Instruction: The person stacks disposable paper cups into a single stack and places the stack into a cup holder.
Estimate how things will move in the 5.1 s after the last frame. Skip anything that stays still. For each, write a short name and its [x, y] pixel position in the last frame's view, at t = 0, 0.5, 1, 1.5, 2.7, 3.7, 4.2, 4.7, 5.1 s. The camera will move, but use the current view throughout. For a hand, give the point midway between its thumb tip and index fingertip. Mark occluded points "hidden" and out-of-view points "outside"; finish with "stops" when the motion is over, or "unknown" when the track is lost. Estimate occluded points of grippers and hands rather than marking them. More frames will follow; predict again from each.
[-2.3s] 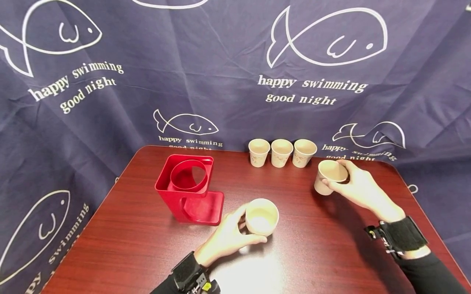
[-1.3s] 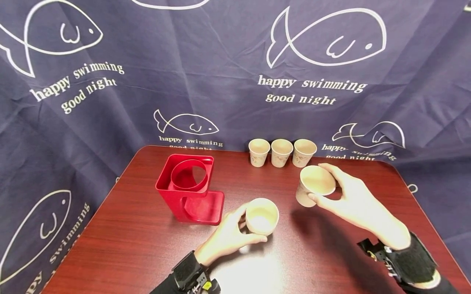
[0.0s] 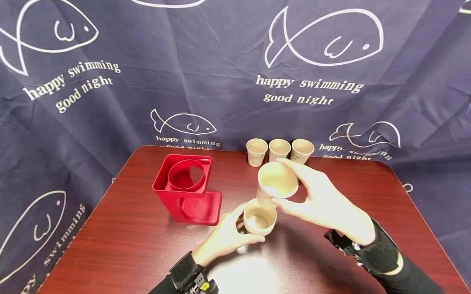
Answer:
paper cup: [276, 184] [265, 190] [263, 194] [262, 197] [261, 213] stops
right hand: [273, 185] [259, 192] [260, 194] [259, 196] [257, 216] [257, 218] [258, 216] [271, 205] [279, 189]

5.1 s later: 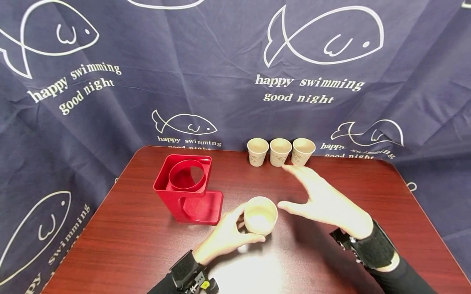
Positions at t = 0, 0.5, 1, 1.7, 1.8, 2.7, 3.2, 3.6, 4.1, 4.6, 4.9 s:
right hand: [279, 188] [293, 164] [303, 153] [304, 144] [304, 142] [301, 139] [298, 144] [301, 142] [302, 145] [303, 149] [304, 156]

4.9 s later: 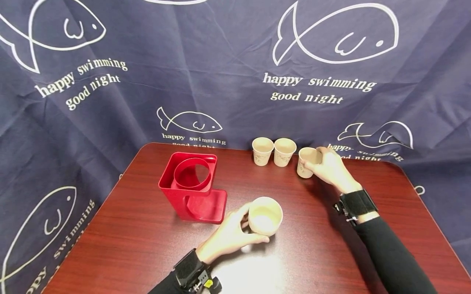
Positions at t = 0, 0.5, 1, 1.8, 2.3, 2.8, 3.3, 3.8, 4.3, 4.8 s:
paper cup: [308, 162] [310, 171] [310, 178] [304, 186] [301, 187] [295, 186] [278, 196] [270, 203] [268, 209] [266, 213]
right hand: [311, 156] [311, 165] [311, 172] [302, 181] [299, 182] [293, 183] [273, 196] [265, 203] [262, 212] [261, 216]

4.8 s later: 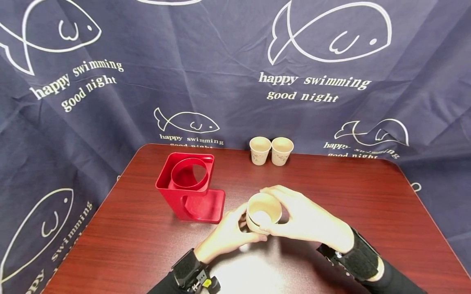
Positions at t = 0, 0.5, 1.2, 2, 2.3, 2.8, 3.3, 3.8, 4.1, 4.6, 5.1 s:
right hand: [258, 215] [258, 217] [263, 208] [284, 168] [284, 158] [288, 151] [290, 148] [290, 146] [287, 147] [282, 146] [282, 147]

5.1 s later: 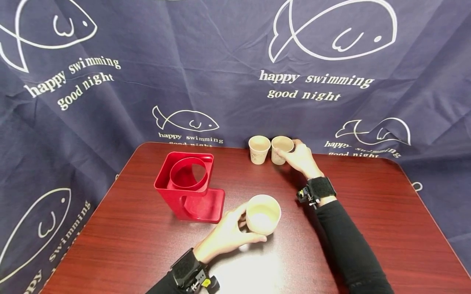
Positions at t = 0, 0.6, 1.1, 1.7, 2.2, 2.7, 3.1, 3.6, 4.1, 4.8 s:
paper cup: [282, 150] [286, 154] [288, 161] [288, 168] [285, 171] [284, 181] [272, 192] [266, 202] [265, 206] [265, 210]
right hand: [283, 146] [287, 150] [290, 156] [289, 165] [285, 170] [285, 180] [274, 192] [265, 205] [266, 209] [265, 214]

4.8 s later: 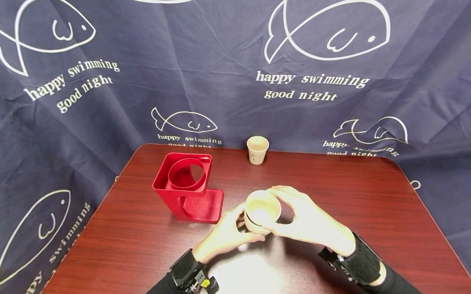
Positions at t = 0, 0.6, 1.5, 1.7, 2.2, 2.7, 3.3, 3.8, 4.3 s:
right hand: [262, 213] [261, 215] [280, 199] [284, 187] [276, 159] [268, 148] [262, 146] [258, 146] [257, 148]

